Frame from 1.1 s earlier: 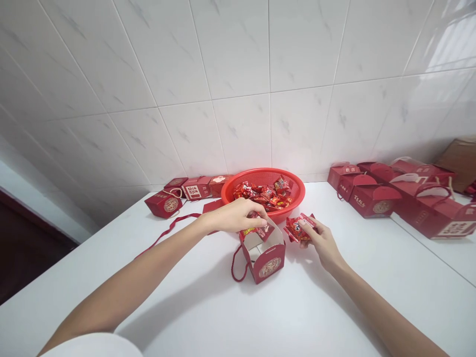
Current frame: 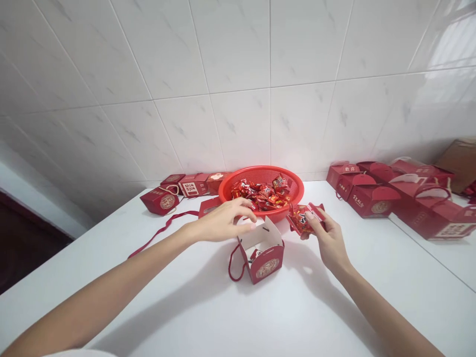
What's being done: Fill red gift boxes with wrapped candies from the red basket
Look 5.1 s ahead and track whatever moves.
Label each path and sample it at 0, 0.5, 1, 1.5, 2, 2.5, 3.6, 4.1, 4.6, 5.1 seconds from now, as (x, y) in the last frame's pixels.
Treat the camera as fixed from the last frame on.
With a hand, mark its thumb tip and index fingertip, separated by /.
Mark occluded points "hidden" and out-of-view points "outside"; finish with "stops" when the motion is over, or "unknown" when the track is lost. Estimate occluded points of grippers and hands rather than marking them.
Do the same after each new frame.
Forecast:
red gift box with red ribbon handles: (263, 254) (261, 254) (259, 254) (261, 253) (263, 264) (263, 264) (257, 276) (256, 275) (257, 279) (259, 279)
bunch of red wrapped candies: (305, 219) (259, 242) (256, 251) (256, 251) (256, 251) hidden hidden hidden hidden hidden
left hand: (257, 226)/(257, 226) (238, 257)/(246, 227) (237, 261)/(246, 228) (238, 263)/(247, 235) (239, 254)/(248, 235) (248, 255)/(247, 227) (239, 255)/(252, 236) (238, 251)/(248, 235) (242, 261)/(244, 251) (250, 277)/(253, 262)
right hand: (304, 211)/(299, 215) (248, 227)/(250, 238) (254, 229)/(249, 227) (271, 243)/(267, 237) (270, 278)/(255, 261) (273, 257)/(262, 245) unknown

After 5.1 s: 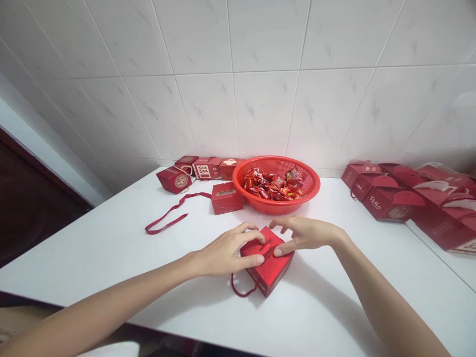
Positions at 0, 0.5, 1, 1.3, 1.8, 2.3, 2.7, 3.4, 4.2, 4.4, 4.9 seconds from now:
red gift box with red ribbon handles: (268, 263) (259, 249) (258, 248) (257, 250) (270, 258) (318, 248) (449, 241) (417, 224) stops
red gift box with tan rope handles: (174, 179) (174, 179) (174, 179) (174, 179) (174, 179) (174, 179) (174, 179) (174, 179) (174, 179) (174, 179) (190, 193)
left hand: (262, 259)/(265, 247) (250, 230)/(259, 228) (256, 241)/(255, 221) (255, 235)/(258, 216) (262, 260)/(273, 210) (252, 252)/(266, 223) (223, 217)/(226, 210) (221, 218)/(223, 217) (219, 219)/(221, 214) (204, 203)/(205, 199) unknown
right hand: (272, 255)/(269, 232) (263, 228)/(280, 237) (275, 219)/(280, 214) (270, 217)/(274, 214) (260, 225)/(260, 211) (339, 205)/(342, 197) (465, 199)/(474, 195) (420, 208)/(461, 204) (398, 214)/(446, 202) (362, 212)/(372, 196) (271, 285)/(255, 271)

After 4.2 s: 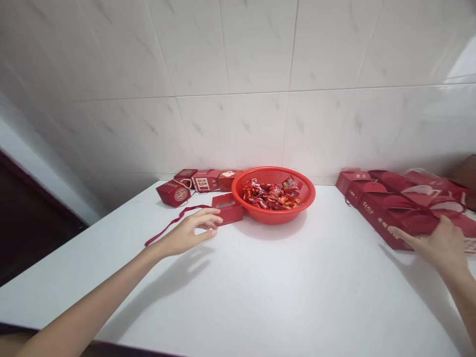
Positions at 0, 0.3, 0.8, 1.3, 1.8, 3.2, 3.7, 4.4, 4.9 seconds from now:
red gift box with tan rope handles: (173, 193) (173, 193) (190, 207) (215, 227) (254, 259) (250, 263) (262, 254) (262, 247) (262, 247)
left hand: (220, 231)/(221, 226) (204, 215)/(205, 212) unknown
right hand: (388, 218)/(430, 205) (354, 217)/(362, 202) (274, 296)/(257, 283) (273, 276)/(264, 269) (281, 248)/(278, 236) (262, 257)/(267, 239) (280, 268)/(273, 231) (304, 236)/(313, 237) (288, 258)/(283, 247)

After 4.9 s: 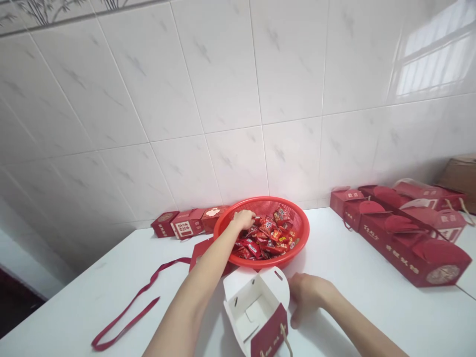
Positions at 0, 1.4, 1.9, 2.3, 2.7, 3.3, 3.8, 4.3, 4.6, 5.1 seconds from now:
large red and white candy packet: hidden (284, 228) (279, 230) (291, 226) (323, 216) (321, 217) (318, 221) stops
left hand: (253, 222)/(258, 220) (277, 237)/(276, 230) (259, 227)/(255, 239) (274, 222)/(269, 230) (273, 230)/(275, 233) (267, 248)/(268, 241) (247, 272)/(255, 256) (273, 231)/(278, 227) (272, 219)/(278, 219) (277, 232)/(271, 233)
right hand: (295, 330)/(288, 308) (293, 228)/(289, 232) (292, 229)/(291, 236) (299, 220)/(293, 213) (318, 202)/(321, 203) (317, 205)/(318, 204) (310, 208)/(309, 205) (312, 207)/(312, 206) (311, 207)/(313, 206) (308, 209)/(308, 207)

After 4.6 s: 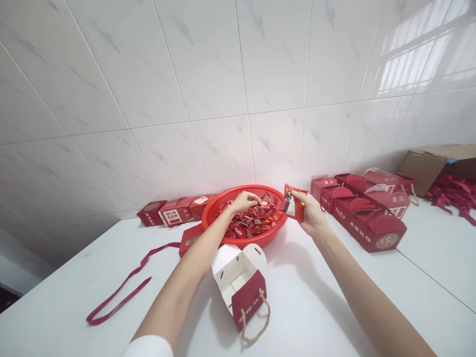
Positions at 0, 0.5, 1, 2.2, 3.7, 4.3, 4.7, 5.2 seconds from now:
red candy packet with round white label: hidden hidden (269, 206) (287, 203) (284, 204) (282, 205) stops
left hand: (256, 205)/(262, 205) (261, 216)/(255, 217) (267, 212)/(260, 211) unknown
right hand: (288, 191)/(290, 190) (286, 193)/(286, 192) (285, 193)/(285, 193) (285, 196)/(288, 190) (283, 198)/(286, 193) (282, 200)/(285, 194) (281, 200)/(285, 195) (279, 201)/(281, 196)

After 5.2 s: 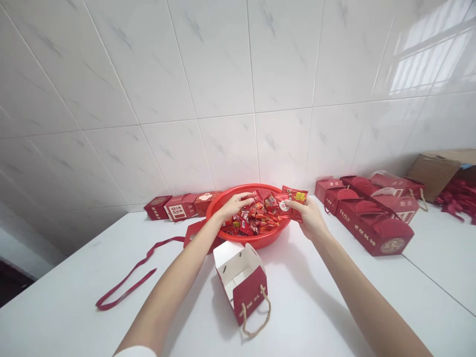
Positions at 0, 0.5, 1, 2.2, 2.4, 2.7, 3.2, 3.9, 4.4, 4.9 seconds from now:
red gift box with tan rope handles: (242, 284) (242, 284) (242, 284) (243, 285) (245, 287) (253, 290) (248, 291) (254, 304) (255, 303) (247, 298)
large red and white candy packet: (295, 199) (287, 204) (281, 208) (267, 223) (261, 226) (261, 229) (248, 287) hidden hidden hidden
red candy packet with round white label: (284, 205) (273, 210) (266, 215) (254, 240) (247, 264) (228, 296) (228, 296) hidden hidden hidden
red candy packet with cream label: (251, 197) (257, 208) (254, 211) (241, 243) hidden hidden hidden hidden hidden hidden
left hand: (257, 200)/(258, 196) (260, 218)/(262, 213) (259, 220)/(261, 216) (231, 249)/(230, 244) (229, 269)/(233, 251) (232, 272)/(238, 256) (221, 290)/(237, 256) (231, 322)/(238, 316) (244, 305)/(249, 274) (245, 305)/(242, 284)
right hand: (283, 200)/(285, 195) (273, 205)/(275, 198) (265, 208)/(266, 200) (252, 230)/(250, 218) (247, 229)/(247, 221) (249, 225)/(247, 220) (243, 249)/(241, 245) (271, 284)/(275, 276) (276, 294)/(276, 304) (284, 293)/(281, 305)

